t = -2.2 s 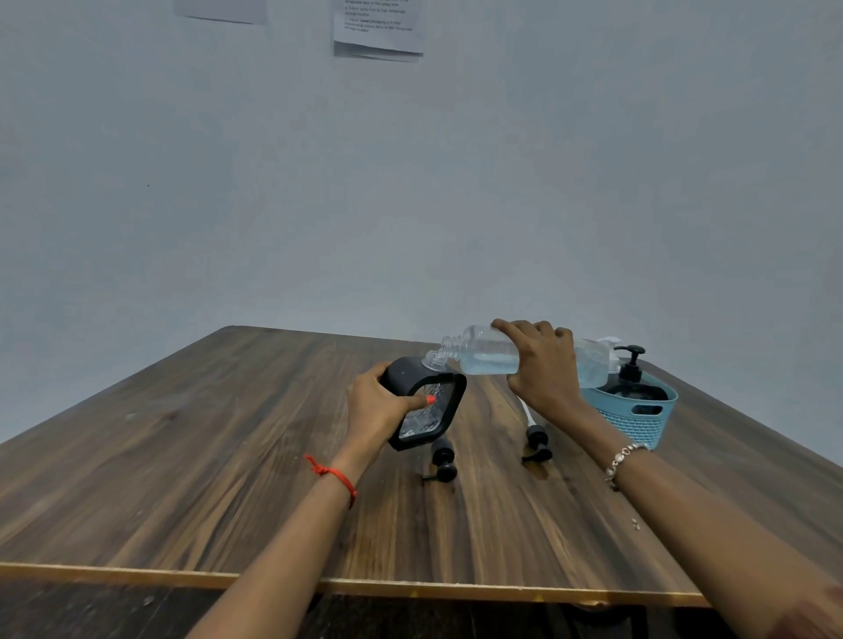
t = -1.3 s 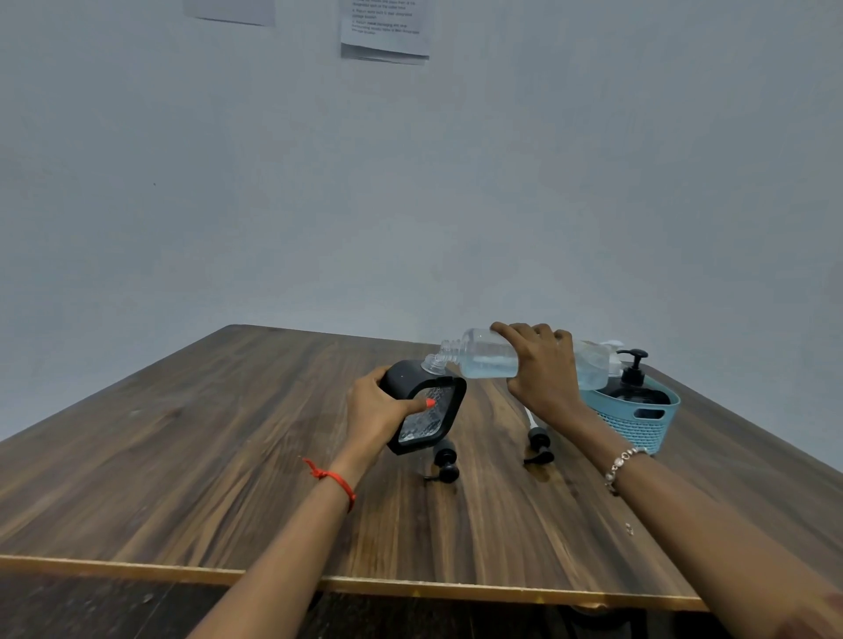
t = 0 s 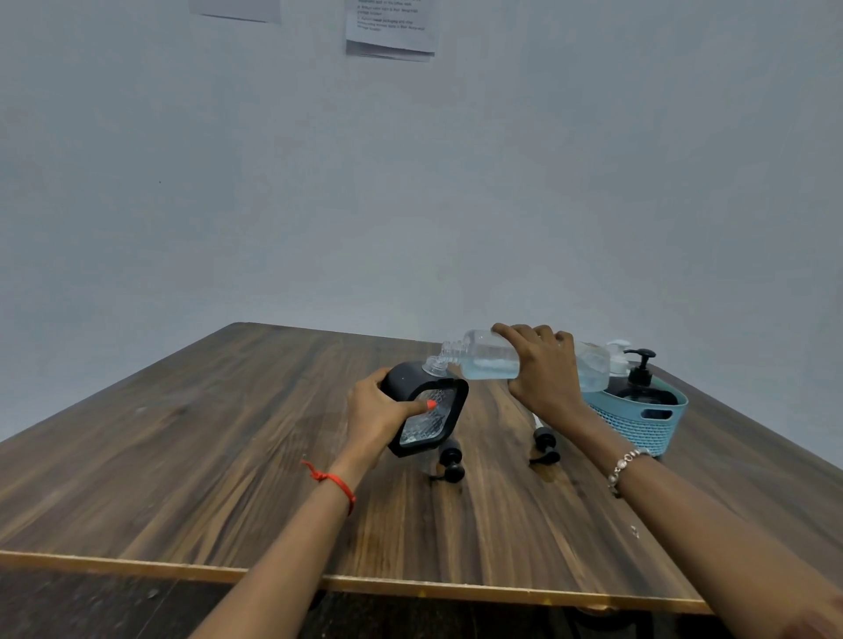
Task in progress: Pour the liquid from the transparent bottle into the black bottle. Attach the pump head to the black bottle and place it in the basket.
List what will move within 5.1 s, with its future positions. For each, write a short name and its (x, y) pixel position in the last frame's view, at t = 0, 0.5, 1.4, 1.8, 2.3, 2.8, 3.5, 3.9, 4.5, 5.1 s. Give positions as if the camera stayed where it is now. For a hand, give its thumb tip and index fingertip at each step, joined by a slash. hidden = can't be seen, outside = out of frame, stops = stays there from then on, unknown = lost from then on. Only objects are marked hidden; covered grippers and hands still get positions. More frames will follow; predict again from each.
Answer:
black square bottle with clear window: (425, 408) (418, 406) (411, 395) (401, 392) (422, 393) (432, 393) (437, 397) (439, 397) (444, 401) (451, 403)
tall transparent bottle: (524, 360) (500, 364) (507, 387) stops
black pump head with short tube: (452, 461) (452, 461) (452, 461) (454, 424) (493, 261) (438, 328) (447, 334) (446, 334) (453, 336) (460, 333)
left hand: (436, 407)/(410, 377) (425, 406)/(402, 377) (412, 393)/(398, 365) (402, 389)/(389, 360) (422, 392)/(409, 360) (431, 389)/(420, 354) (438, 391)/(425, 359) (440, 390)/(426, 358) (444, 394)/(432, 361) (447, 395)/(438, 362)
right hand: (521, 376)/(500, 330) (485, 372)/(503, 326) (494, 421)/(469, 397) (461, 436)/(446, 423) (490, 259)/(492, 252) (429, 333)/(436, 333) (431, 337)/(448, 358) (457, 350)/(445, 331) (432, 349)/(444, 352) (437, 354)/(443, 339)

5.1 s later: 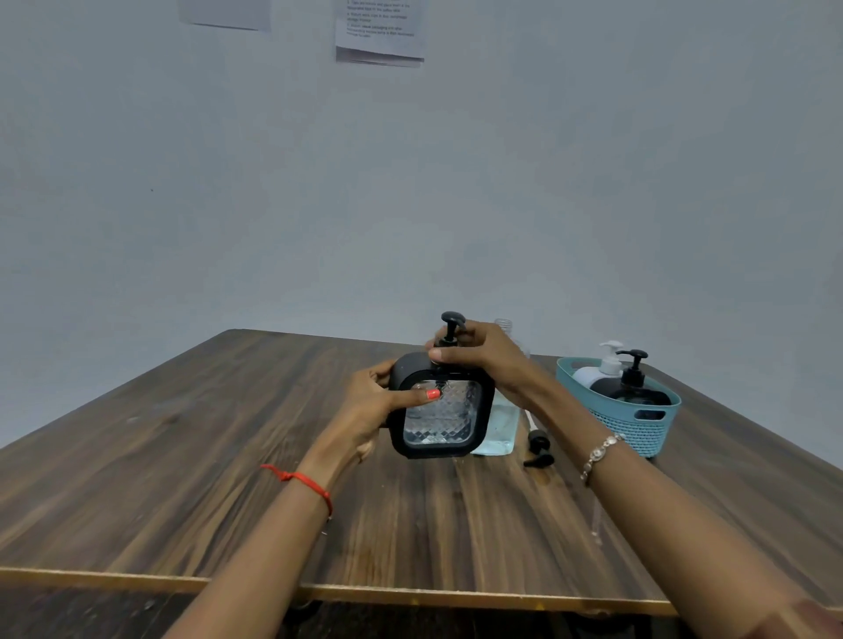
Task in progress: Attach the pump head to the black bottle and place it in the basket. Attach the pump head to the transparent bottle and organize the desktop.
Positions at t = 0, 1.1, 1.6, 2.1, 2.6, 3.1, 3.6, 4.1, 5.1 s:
black square bottle with clear window: (441, 407) (556, 392) (625, 328) (608, 305) (600, 339) (591, 356) (592, 360) (580, 362) (580, 362)
tall transparent bottle: (502, 411) (502, 411) (502, 411) (502, 411) (502, 411) (502, 411) (502, 411) (502, 411) (504, 389)
black pump head with short tube: (449, 337) (564, 320) (637, 279) (613, 268) (607, 318) (602, 340) (599, 348) stops
left hand: (437, 399)/(428, 366) (552, 376)/(533, 346) (625, 323)/(605, 290) (601, 299)/(591, 284) (593, 345)/(588, 339) (578, 366)/(580, 363) (575, 361)/(580, 362) (586, 340)/(584, 336) (488, 401)/(479, 392)
right hand: (427, 359)/(433, 344) (571, 371)/(571, 330) (640, 325)/(637, 283) (622, 301)/(617, 274) (616, 350)/(608, 328) (620, 372)/(614, 373) (619, 369)/(601, 367) (664, 323)/(649, 312) (546, 447)/(521, 432)

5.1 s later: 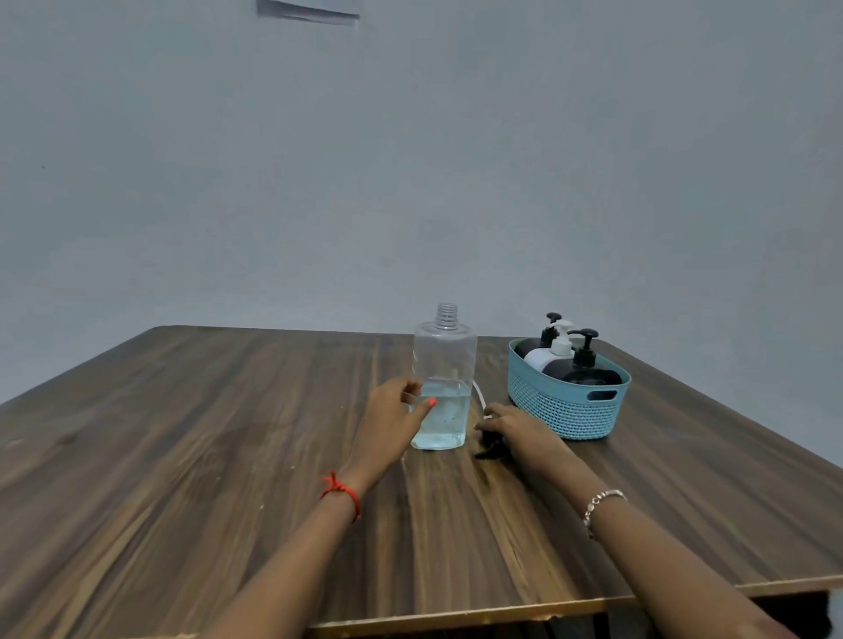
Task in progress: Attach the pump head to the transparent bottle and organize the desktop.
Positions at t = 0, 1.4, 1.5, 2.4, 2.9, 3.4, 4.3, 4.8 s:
black pump head with long tube: (491, 437) (524, 165) (513, 178) (449, 298) stops
left hand: (433, 394)/(423, 384) (450, 379)/(429, 351) (450, 378)/(429, 350) (449, 376)/(425, 352) stops
right hand: (498, 436)/(473, 422) (507, 162)/(504, 171) (497, 175)/(495, 182) (438, 308)/(441, 297) (432, 307)/(447, 299) (432, 310)/(440, 298) (435, 316)/(441, 301) (423, 312)/(446, 306)

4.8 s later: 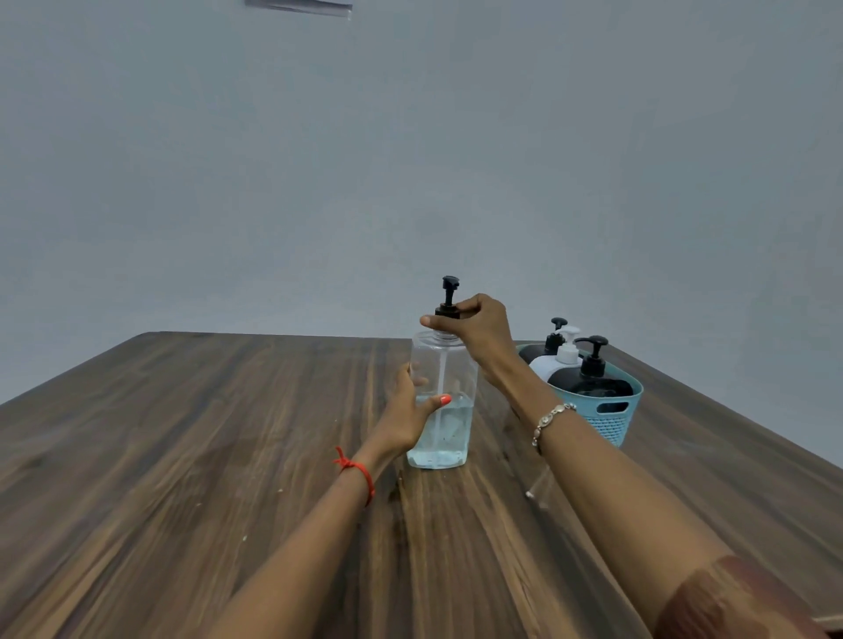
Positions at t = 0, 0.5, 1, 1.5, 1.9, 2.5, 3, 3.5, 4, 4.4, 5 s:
tall transparent bottle: (443, 397) (441, 397) (443, 398) (442, 399) (439, 398) (441, 399) (484, 249) (539, 295) (539, 318) stops
black pump head with long tube: (448, 306) (444, 309) (448, 306) (449, 307) (449, 309) (444, 310) (486, 172) (545, 245) (545, 274) stops
light blue woven plastic basket: (593, 411) (593, 411) (593, 411) (593, 411) (593, 411) (593, 411) (593, 411) (593, 411) (593, 411) (593, 411) (579, 424)
left hand: (448, 388)/(420, 360) (447, 390)/(420, 361) (449, 391)/(421, 361) (449, 392)/(421, 361) (449, 394)/(421, 364) (424, 400)/(432, 394) (469, 249)/(466, 255) (530, 296)/(528, 303) (533, 320)/(533, 319) (522, 305)/(521, 305) (548, 369)/(527, 371)
right hand: (421, 320)/(445, 313) (435, 318)/(432, 310) (429, 322)/(436, 313) (430, 318)/(437, 312) (426, 312)/(431, 323) (447, 392)/(451, 367) (498, 244)/(504, 220) (552, 285)/(555, 272) (553, 314)/(554, 302) (557, 319)/(560, 322) (614, 379)/(598, 375)

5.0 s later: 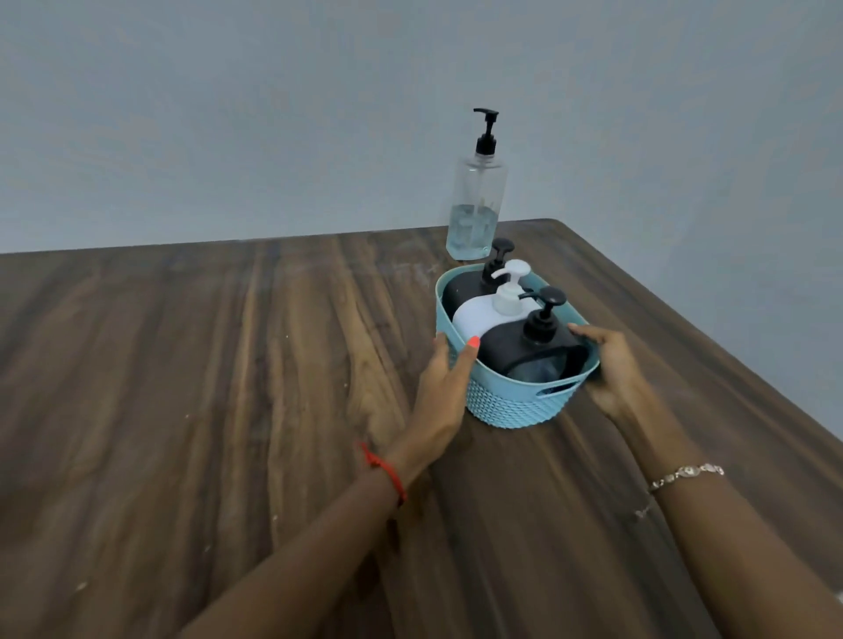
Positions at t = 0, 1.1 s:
light blue woven plastic basket: (516, 365) (264, 413)
left hand: (480, 333)/(455, 320) (129, 416)/(156, 439)
right hand: (566, 328)/(547, 323) (301, 377)/(288, 364)

